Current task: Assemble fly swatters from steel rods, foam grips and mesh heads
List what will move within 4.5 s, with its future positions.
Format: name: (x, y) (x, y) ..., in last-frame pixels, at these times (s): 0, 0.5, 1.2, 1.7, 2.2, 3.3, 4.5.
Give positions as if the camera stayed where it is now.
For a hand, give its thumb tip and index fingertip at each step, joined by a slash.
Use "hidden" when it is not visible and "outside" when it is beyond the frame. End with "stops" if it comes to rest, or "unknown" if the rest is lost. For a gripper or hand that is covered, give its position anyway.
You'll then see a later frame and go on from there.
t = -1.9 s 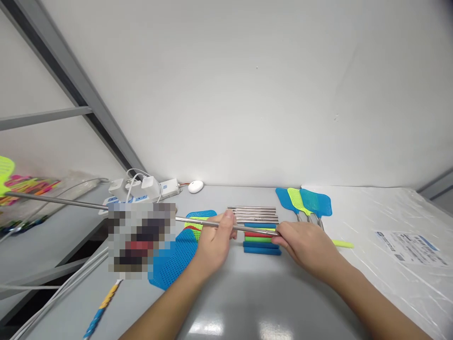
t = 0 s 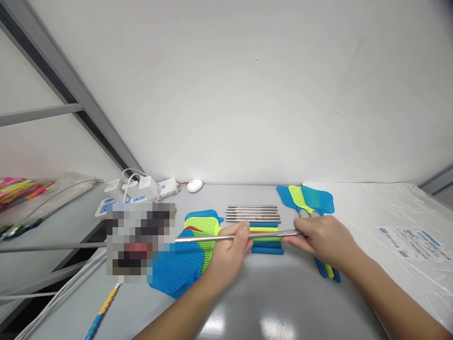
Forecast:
lime green fly swatter: (176, 240) (177, 240) (197, 212) (209, 221) (219, 215) (240, 232) (228, 223)
left hand: (247, 222)/(246, 248) (255, 225)/(250, 252) (158, 199)/(184, 213) (194, 208)/(217, 220) (164, 205)/(191, 209) (217, 224)/(244, 233) (218, 207)/(247, 219)
right hand: (284, 238)/(305, 238) (271, 246)/(287, 248) (302, 219)/(324, 224) (302, 222)/(326, 226) (311, 210)/(328, 219) (291, 225)/(306, 235) (268, 251)/(285, 284)

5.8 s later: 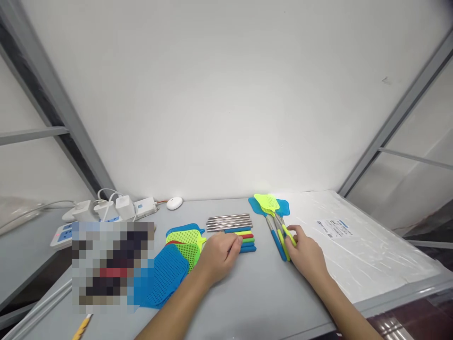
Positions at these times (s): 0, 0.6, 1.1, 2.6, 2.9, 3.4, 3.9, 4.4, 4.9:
blue foam grip: (245, 250) (245, 250) (245, 250) (245, 250) (245, 250) (245, 250) (245, 250) (244, 254) (249, 272)
left hand: (240, 240)/(237, 254) (239, 239)/(240, 249) (239, 239)/(239, 250) (238, 238)/(239, 249) (238, 238)/(240, 248) (243, 232)/(238, 245) (226, 224)/(221, 232) (237, 258)/(231, 259) (245, 279)/(239, 275)
right hand: (290, 236)/(288, 231) (292, 237)/(289, 230) (291, 239)/(285, 232) (286, 238)/(282, 233) (286, 239)/(281, 234) (294, 225)/(295, 221) (239, 224)/(239, 225) (233, 216)/(234, 218) (231, 215)/(232, 217)

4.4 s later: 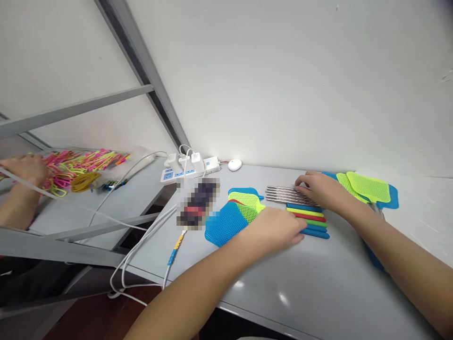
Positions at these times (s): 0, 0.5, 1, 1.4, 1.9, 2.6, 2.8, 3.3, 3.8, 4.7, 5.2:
telescopic steel rod: (292, 189) (295, 186) (401, 189) (450, 207) (419, 197) (423, 205) (408, 206) (403, 214) (372, 229) (364, 234) (338, 227)
blue foam grip: (310, 232) (314, 253) (335, 239) (304, 204) (310, 231) (309, 237) (301, 230) (294, 225) (309, 239) (324, 251) (316, 240)
left hand: (302, 235)/(293, 232) (310, 259)/(301, 251) (333, 241)/(330, 234) (301, 193)/(304, 200) (333, 233)/(326, 242) (332, 240)/(326, 245) (323, 232)/(320, 236) (314, 228)/(307, 231) (329, 244)/(318, 244) (337, 235)/(354, 219) (338, 209)/(340, 221)
right hand: (297, 186)/(297, 188) (294, 185)/(295, 187) (382, 191)/(381, 191) (408, 209)/(404, 206) (400, 196)/(394, 196) (399, 204)/(391, 209) (390, 202)/(384, 208) (376, 210)/(371, 216) (337, 228)/(336, 235) (321, 233)/(324, 245) (303, 244)/(304, 239)

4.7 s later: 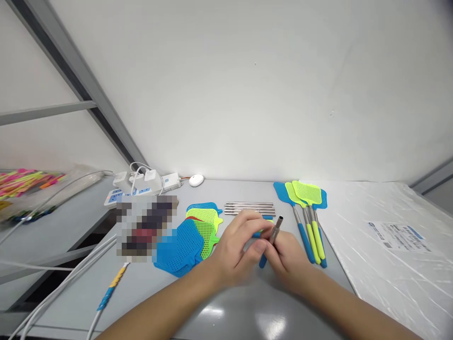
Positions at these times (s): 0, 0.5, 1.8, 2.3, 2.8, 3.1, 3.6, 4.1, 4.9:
telescopic steel rod: (272, 239) (258, 230) (258, 237) (258, 244) (248, 234) (218, 235) (221, 233) (232, 243) (252, 243)
blue foam grip: (264, 259) (262, 252) hidden hidden (255, 247) (244, 248) (246, 240) (246, 252) (257, 254)
left hand: (263, 242)/(276, 226) (262, 219)/(267, 229) (263, 229)/(264, 243) (262, 237)/(268, 251) (239, 220)/(250, 230) (192, 216)/(205, 219) (195, 223)/(210, 226) (202, 214)/(218, 231) (244, 211)/(253, 239)
right hand: (261, 242)/(264, 253) (250, 255)/(253, 250) (244, 249)/(245, 247) unknown

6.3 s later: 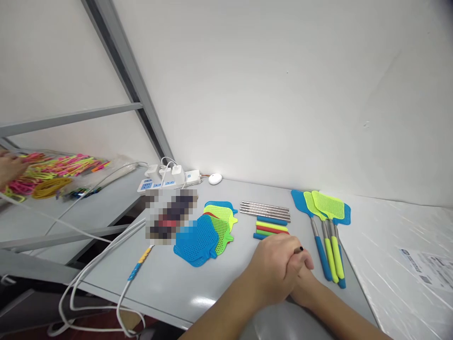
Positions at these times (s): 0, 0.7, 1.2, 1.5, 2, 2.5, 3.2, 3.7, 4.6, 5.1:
telescopic steel rod: (297, 255) (227, 251) (221, 257) (243, 262) (238, 274) (244, 266) (254, 246) (257, 243) (271, 244) (288, 217)
blue foam grip: hidden (250, 259) (248, 268) (257, 271) (258, 281) (262, 274) (269, 250) (272, 248) (281, 249) (297, 228)
blue mesh swatter head: (196, 242) (196, 242) (196, 242) (196, 242) (202, 242) (202, 239) (207, 237) (203, 233) (218, 216) (253, 176)
left hand: (300, 251)/(311, 275) (200, 230)/(215, 242) (205, 242)/(218, 249) (228, 252)/(231, 264) (205, 245)/(203, 228) (207, 248)/(208, 241) (204, 245)/(203, 229) (184, 237)/(167, 219) (213, 212)/(213, 203) (259, 178)/(263, 183)
right hand: (273, 267)/(264, 263) (257, 267)/(269, 279) (254, 276)/(267, 288) (251, 275)/(255, 285) (253, 284)/(242, 276) (257, 278)/(248, 269) (266, 254)/(259, 247) (271, 251)/(262, 242) (278, 249)/(272, 259) (291, 226)/(288, 218)

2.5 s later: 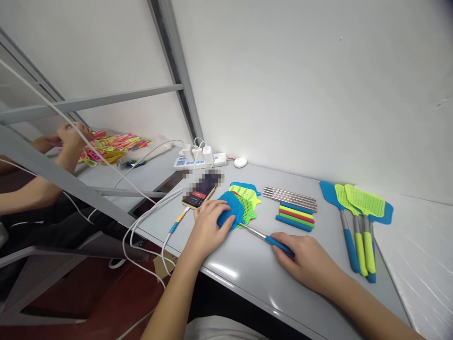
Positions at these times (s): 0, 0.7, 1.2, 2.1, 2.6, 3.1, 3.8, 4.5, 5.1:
telescopic steel rod: (265, 238) (276, 223) (280, 220) (296, 221) (316, 201) (304, 206) (320, 227) (337, 226) (342, 224)
blue foam grip: (283, 247) (292, 229) (296, 226) (306, 227) (325, 212) (312, 216) (337, 253) (355, 258) (355, 249)
blue mesh swatter head: (228, 210) (232, 208) (230, 203) (246, 189) (284, 154) (269, 165) (290, 177) (301, 172) (314, 167)
blue foam grip: (293, 224) (293, 224) (293, 224) (293, 224) (293, 224) (293, 224) (293, 224) (293, 224) (297, 232)
left hand: (233, 216)/(233, 212) (230, 214)/(229, 201) (215, 202)/(202, 186) (243, 183)/(242, 177) (292, 156)/(294, 163) (280, 173)/(278, 190) (307, 201)/(301, 217) (316, 213)/(314, 212) (310, 241)/(302, 234)
right hand: (277, 249)/(269, 242) (288, 232)/(281, 225) (295, 229)/(285, 220) (304, 225)/(296, 235) (319, 209)/(315, 202) (310, 207)/(297, 215) (310, 204)/(306, 221) (323, 201)/(328, 220) (332, 193)/(328, 213)

